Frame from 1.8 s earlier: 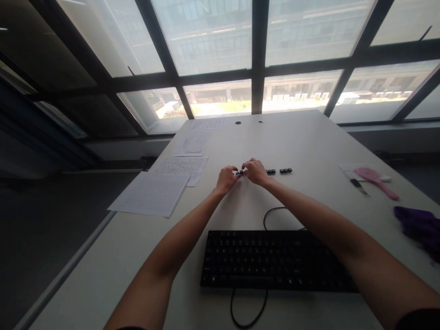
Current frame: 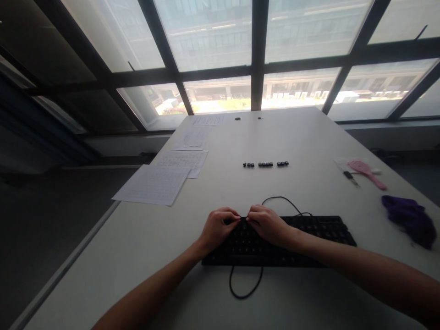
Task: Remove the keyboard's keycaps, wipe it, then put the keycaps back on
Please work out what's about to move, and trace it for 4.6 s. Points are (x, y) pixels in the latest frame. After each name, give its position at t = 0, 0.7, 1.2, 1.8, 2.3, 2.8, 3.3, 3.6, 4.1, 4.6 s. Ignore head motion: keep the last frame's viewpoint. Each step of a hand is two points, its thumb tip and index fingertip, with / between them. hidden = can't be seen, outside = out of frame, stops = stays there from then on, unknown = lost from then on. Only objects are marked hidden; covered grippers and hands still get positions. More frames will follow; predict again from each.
black keycap: (245, 165) (245, 165) (245, 165) (239, 174) (242, 211) (254, 217) (255, 219) (256, 219) hidden hidden
black keycap: (249, 165) (249, 165) (249, 165) (248, 167) (258, 213) (260, 216) (260, 218) (260, 218) hidden hidden
left hand: (240, 220)/(243, 221) (239, 223)/(243, 228) (241, 170)/(242, 163) (241, 177)/(240, 173) (245, 212)/(246, 208) (254, 221)/(259, 214) (254, 221)/(261, 222) (254, 220)/(260, 221) (254, 195)/(254, 191) (255, 164)/(256, 162)
right hand: (248, 220)/(251, 228) (252, 221)/(249, 228) (254, 166)/(252, 164) (250, 169)/(248, 168) (261, 215)/(258, 216) (263, 220)/(260, 221) (261, 220)/(260, 226) (265, 219)/(259, 226) (269, 193)/(263, 195) (261, 163)/(259, 164)

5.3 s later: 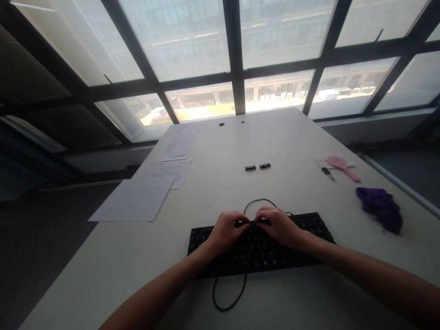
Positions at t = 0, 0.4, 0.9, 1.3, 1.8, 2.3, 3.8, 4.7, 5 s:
black keycap: (247, 169) (247, 169) (247, 169) (246, 168) (256, 197) (262, 221) hidden hidden hidden
black keycap: (250, 168) (250, 168) (250, 168) (250, 167) (261, 193) (266, 220) hidden hidden hidden
black keycap: (254, 168) (254, 168) (254, 168) (254, 168) (254, 168) (254, 168) (262, 186) (273, 219) hidden
black keycap: (261, 167) (261, 167) (261, 167) (261, 167) (261, 167) (261, 167) (266, 179) (278, 218) hidden
left hand: (249, 226)/(251, 225) (249, 226)/(253, 227) (246, 202)/(247, 201) (247, 169)/(249, 166) (256, 198)/(258, 197) (264, 223)/(267, 223) (263, 189)/(265, 187) (275, 222)/(279, 224) (270, 229)/(280, 227)
right hand: (258, 224)/(255, 226) (256, 223)/(254, 229) (256, 204)/(254, 204) (251, 167)/(250, 169) (261, 192)/(260, 194) (269, 221)/(265, 226) (268, 178)/(265, 180) (285, 220)/(280, 224) (292, 220)/(281, 225)

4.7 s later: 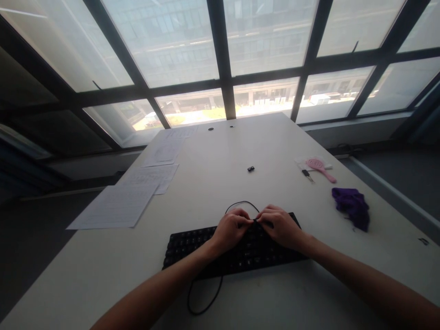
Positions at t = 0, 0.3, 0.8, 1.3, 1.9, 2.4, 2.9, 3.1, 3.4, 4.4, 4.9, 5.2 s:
black keycap: (250, 170) (250, 170) (250, 170) (250, 170) (243, 204) (258, 220) (258, 220) (258, 221) (258, 221) hidden hidden hidden
black keycap: (252, 169) (252, 169) (252, 169) (254, 168) (265, 184) (272, 197) (275, 204) (275, 204) (273, 211) (269, 219) hidden hidden
left hand: (252, 224)/(256, 226) (247, 231)/(256, 229) (248, 177)/(248, 173) (250, 171)/(252, 170) (245, 205)/(246, 204) (261, 223)/(262, 221) (260, 223)/(260, 220) (259, 224)/(261, 220) (259, 224)/(262, 220) (266, 225)/(269, 223) (225, 223)/(229, 212) (171, 241)/(175, 236)
right hand: (261, 222)/(257, 226) (268, 222)/(258, 227) (259, 174)/(255, 171) (256, 169)/(253, 169) (265, 186)/(261, 182) (275, 196)/(273, 195) (277, 207)/(272, 200) (275, 210)/(273, 204) (272, 215)/(269, 209) (275, 220)/(267, 224) (282, 217)/(271, 214) (284, 218)/(278, 215)

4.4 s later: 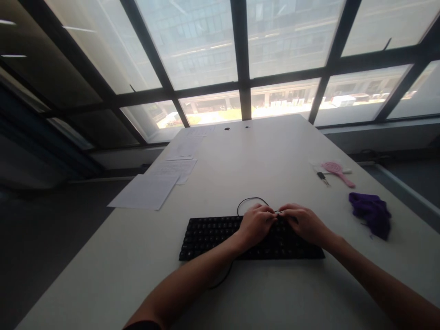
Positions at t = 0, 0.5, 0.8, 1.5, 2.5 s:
black keyboard: (252, 237) (252, 237) (252, 237) (252, 237) (244, 210)
left hand: (276, 219)/(278, 219) (238, 212)/(241, 203) (189, 224)/(192, 220) (185, 222)/(187, 214) (194, 210)/(195, 204)
right hand: (285, 216)/(277, 219) (292, 213)/(281, 210) (294, 215)/(289, 212) (315, 220)/(310, 212) (294, 196)/(294, 188)

